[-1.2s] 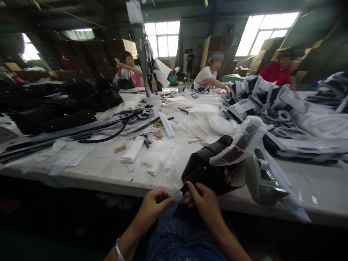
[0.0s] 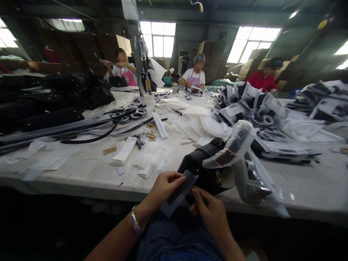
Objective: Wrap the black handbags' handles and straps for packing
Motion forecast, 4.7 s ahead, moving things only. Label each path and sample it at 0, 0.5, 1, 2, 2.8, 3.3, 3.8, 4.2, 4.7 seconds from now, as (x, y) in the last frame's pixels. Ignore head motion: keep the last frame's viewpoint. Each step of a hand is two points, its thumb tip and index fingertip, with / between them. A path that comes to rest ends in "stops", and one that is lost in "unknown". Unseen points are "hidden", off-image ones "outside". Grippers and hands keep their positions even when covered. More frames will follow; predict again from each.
black handbag with wrapped handle: (207, 168) (206, 167) (204, 167) (205, 170) (198, 175) (197, 176) (197, 177) (199, 176) (203, 171)
small translucent plastic sleeve: (180, 194) (181, 185) (186, 182) (180, 194) (190, 181) (189, 181) (189, 180) (189, 181) (188, 184)
piece of clear tape: hidden hidden hidden hidden hidden hidden (264, 196) (262, 195) (201, 191)
left hand: (186, 178)/(188, 181) (185, 171)/(186, 170) (185, 178)/(188, 177) (164, 181)/(166, 183) (195, 185)/(189, 180) (195, 185)/(188, 180) (194, 185)/(187, 180) (192, 185)/(187, 179) (190, 186)/(189, 180)
right hand: (193, 190)/(189, 188) (189, 175)/(185, 182) (191, 172)/(188, 180) (191, 176)/(190, 188) (266, 184)/(263, 180) (274, 182)/(268, 183) (266, 198)/(263, 198) (263, 197)/(261, 197) (203, 193)/(200, 197)

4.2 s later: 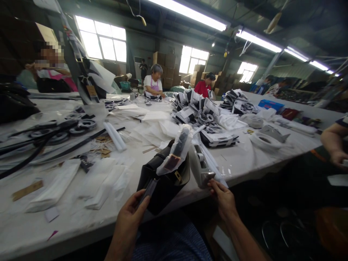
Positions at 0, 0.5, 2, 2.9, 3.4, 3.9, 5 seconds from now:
black handbag with wrapped handle: (164, 180) (161, 177) (161, 175) (159, 181) (170, 187) (153, 168) (156, 161)
small translucent plastic sleeve: (148, 192) (147, 195) (148, 196) (147, 193) (169, 217) hidden hidden
piece of clear tape: (210, 179) (158, 198) (150, 191) (149, 189) hidden hidden hidden
left hand: (150, 196)/(147, 190) (148, 197)/(148, 191) (146, 199)/(148, 204) (145, 197)/(147, 200) (150, 206)/(154, 208) (137, 194)/(132, 182) (63, 170)/(55, 170)
right hand: (210, 181)/(210, 180) (159, 201)/(159, 205) (151, 193)/(149, 200) (179, 181)/(176, 177) (164, 85)/(162, 100) (164, 60)/(168, 90) (135, 185)/(136, 194)

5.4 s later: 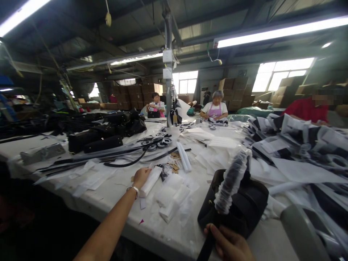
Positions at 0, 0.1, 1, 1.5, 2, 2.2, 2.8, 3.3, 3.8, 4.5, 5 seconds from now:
small translucent plastic sleeve: (151, 180) (149, 180) outside outside outside outside outside outside outside (205, 238) (204, 233)
left hand: (152, 169)/(150, 168) (151, 167)/(150, 167) outside outside outside outside (183, 260)/outside (182, 259)/(182, 259) (184, 258)/(185, 260) (212, 216)/(214, 221) (208, 211)/(209, 212)
right hand: (211, 223)/(204, 234) (210, 224)/(203, 231) (215, 227)/(211, 220) (213, 225)/(211, 218) (212, 225)/(210, 219) (212, 225)/(210, 219) (214, 224)/(212, 219) (214, 224)/(212, 218) (212, 225)/(209, 219) (220, 229)/(212, 230) (213, 219)/(211, 227)

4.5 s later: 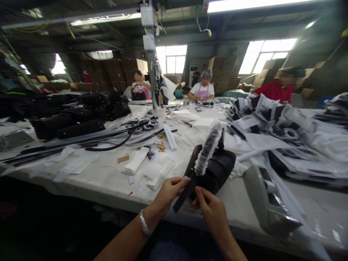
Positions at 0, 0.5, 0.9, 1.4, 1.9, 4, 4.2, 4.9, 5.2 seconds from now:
small translucent plastic sleeve: (184, 196) (184, 192) (185, 190) (188, 188) (183, 199) (189, 187) (187, 188) (187, 189) (186, 192)
piece of clear tape: hidden hidden hidden hidden hidden (237, 221) (201, 194) (190, 187) (189, 188)
left hand: (189, 180)/(192, 183) (187, 176)/(189, 178) (186, 183)/(188, 182) (192, 195)/(194, 197) (184, 223)/(193, 215) (192, 189)/(188, 185) (191, 190)/(189, 185) (187, 187)/(188, 191) (188, 188)/(186, 199)
right hand: (195, 188)/(191, 190) (191, 182)/(190, 188) (191, 179)/(190, 187) (194, 179)/(194, 191) (192, 181)/(191, 195) (239, 217)/(235, 220) (202, 191)/(200, 197) (194, 191)/(191, 190) (191, 190)/(190, 192)

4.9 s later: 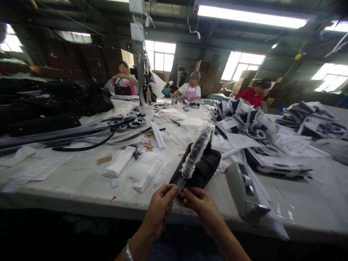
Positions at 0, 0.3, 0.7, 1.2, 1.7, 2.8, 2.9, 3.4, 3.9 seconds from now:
black handbag with wrapped handle: (196, 170) (198, 171) (198, 170) (197, 170) (195, 171) (211, 180) (207, 182) (206, 191) (200, 181)
small translucent plastic sleeve: hidden hidden hidden hidden hidden hidden hidden (239, 219) (233, 204)
small translucent plastic sleeve: (177, 188) (176, 192) (178, 192) (179, 195) (171, 196) hidden hidden hidden hidden
left hand: (177, 187)/(178, 191) (178, 188)/(176, 199) (181, 190)/(178, 202) (181, 192)/(180, 207) (176, 190)/(178, 198) (263, 165)/(254, 165) (285, 177)/(280, 175) (246, 179)/(242, 176) (192, 135)/(193, 136)
right hand: (184, 190)/(181, 190) (182, 189)/(180, 192) (179, 188)/(178, 190) (175, 189)/(173, 191) (176, 195)/(169, 189) (206, 204)/(219, 176) (218, 205)/(218, 176) (232, 189)/(245, 171) (230, 160)/(223, 156)

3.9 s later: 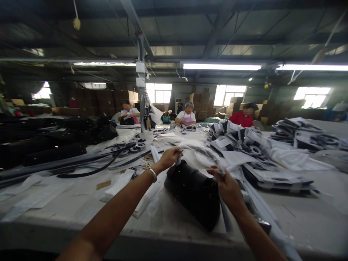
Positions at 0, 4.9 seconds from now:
black handbag with wrapped handle: (193, 194) (217, 169)
right hand: (215, 170)/(211, 168) (258, 240)/(253, 203)

